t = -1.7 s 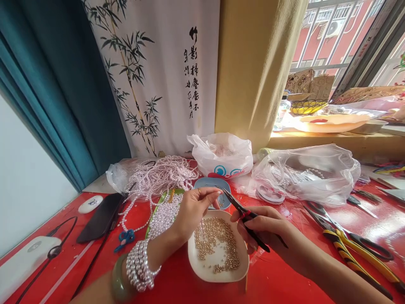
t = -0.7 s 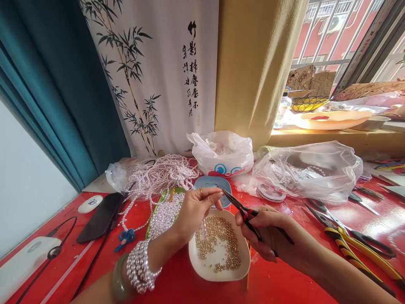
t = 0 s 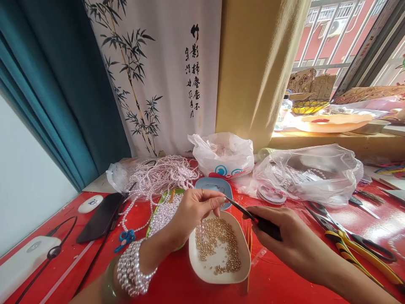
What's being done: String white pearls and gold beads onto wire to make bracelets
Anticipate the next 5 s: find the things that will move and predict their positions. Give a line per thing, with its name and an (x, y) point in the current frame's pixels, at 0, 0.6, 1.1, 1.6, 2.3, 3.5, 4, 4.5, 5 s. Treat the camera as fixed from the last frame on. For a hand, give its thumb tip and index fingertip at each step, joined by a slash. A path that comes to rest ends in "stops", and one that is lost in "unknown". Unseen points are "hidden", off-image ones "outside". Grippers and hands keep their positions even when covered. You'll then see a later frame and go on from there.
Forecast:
pearl and gold bead bracelet: (202, 228) (201, 227) (202, 227) (202, 227) (202, 226) (210, 212) (209, 214) (207, 214) (210, 217)
left hand: (226, 197)/(228, 203) (220, 192)/(221, 194) (219, 193)/(220, 194) (220, 194)/(222, 196) (222, 194)/(223, 197) (213, 202)/(218, 204) (226, 197)/(228, 199) (228, 201)/(225, 199) (228, 205)/(224, 204)
right hand: (250, 228)/(245, 231) (249, 228)/(243, 230) (249, 228)/(240, 227) (251, 231)/(240, 229) (249, 231)/(245, 237) (260, 231)/(250, 231) (258, 233)/(242, 229) (259, 232)/(244, 231) (256, 237)/(247, 239)

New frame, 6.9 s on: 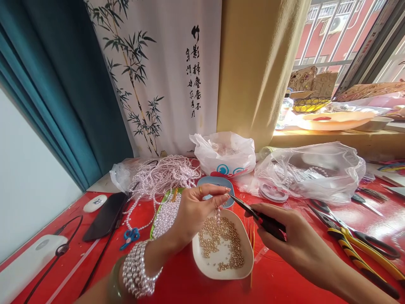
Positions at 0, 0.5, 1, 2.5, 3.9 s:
right hand: (254, 224)/(246, 228) (257, 226)/(244, 224) (258, 227)/(243, 223) (265, 228)/(248, 222) (258, 228)/(249, 230)

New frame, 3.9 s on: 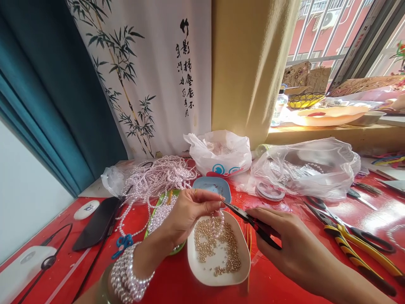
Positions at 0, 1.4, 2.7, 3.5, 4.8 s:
black needle-nose pliers: (254, 223) (258, 212) (255, 220) (254, 222) (254, 224)
pearl and gold bead bracelet: (216, 223) (210, 218) (229, 231) (233, 228) (222, 217)
left hand: (224, 203)/(221, 198) (224, 203)/(224, 203) (236, 221)/(232, 219) (235, 223)/(234, 216) (223, 205)/(222, 197)
right hand: (253, 231)/(245, 233) (260, 224)/(245, 212) (267, 246)/(237, 226) (258, 243)/(236, 223) (248, 233)/(246, 242)

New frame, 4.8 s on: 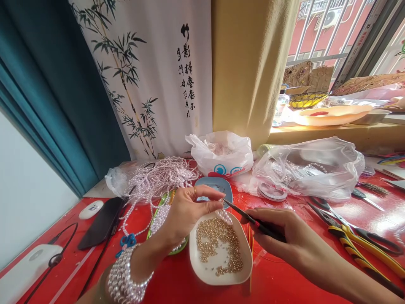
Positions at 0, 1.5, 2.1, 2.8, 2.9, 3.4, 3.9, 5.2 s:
black needle-nose pliers: (256, 223) (256, 224) (256, 230) (255, 230) (255, 232) (257, 229) (256, 227) (259, 221)
pearl and gold bead bracelet: (223, 216) (220, 211) (218, 214) (212, 214) (212, 215) (215, 200) (224, 223) (219, 192)
left hand: (225, 204)/(223, 197) (226, 203)/(224, 198) (226, 207)/(227, 201) (226, 208)/(223, 205) (225, 209)/(223, 206) (230, 209)/(221, 202) stops
right hand: (249, 232)/(248, 241) (251, 231)/(242, 233) (249, 236)/(240, 242) (252, 235)/(245, 247) (255, 236)/(243, 239) (249, 230)/(242, 238) (249, 231)/(242, 239) (255, 227)/(246, 231)

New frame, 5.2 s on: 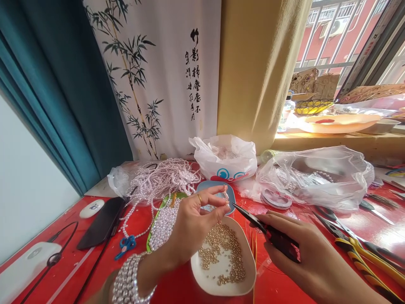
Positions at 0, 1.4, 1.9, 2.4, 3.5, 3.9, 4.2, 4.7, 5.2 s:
black needle-nose pliers: (266, 231) (264, 233) (265, 232) (265, 233) (263, 234) (262, 235) (260, 234) (257, 235) (261, 236)
pearl and gold bead bracelet: (225, 198) (226, 201) (225, 208) (224, 219) (232, 229) (226, 231) (222, 223) (229, 231) (233, 230)
right hand: (262, 236)/(251, 240) (262, 243)/(261, 254) (265, 240)/(260, 251) (263, 238)/(258, 249) (257, 241)/(257, 255) (255, 238)/(253, 250) (255, 238)/(251, 249) (255, 241)/(246, 245) (254, 240)/(249, 250)

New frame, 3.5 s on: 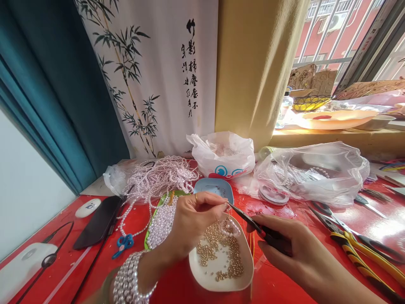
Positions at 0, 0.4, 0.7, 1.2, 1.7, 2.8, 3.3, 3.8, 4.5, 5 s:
black needle-nose pliers: (261, 231) (260, 231) (258, 231) (255, 231) (259, 232) (263, 206) (277, 218) stops
pearl and gold bead bracelet: (230, 226) (224, 228) (220, 220) (228, 228) (231, 227) (219, 219) (218, 213) (222, 222) (249, 214) hidden
left hand: (226, 207)/(226, 203) (224, 206)/(226, 207) (223, 206)/(226, 210) (222, 210)/(221, 210) (227, 208)/(223, 206) (222, 200)/(220, 198) (217, 194)/(214, 192) (220, 200)/(218, 197) (240, 225)/(238, 220) (227, 211)/(228, 211)
right hand: (255, 237)/(255, 252) (254, 235)/(251, 247) (253, 235)/(249, 245) (253, 237)/(244, 242) (252, 236)/(247, 246) (265, 212)/(264, 206) outside/(251, 273) unknown

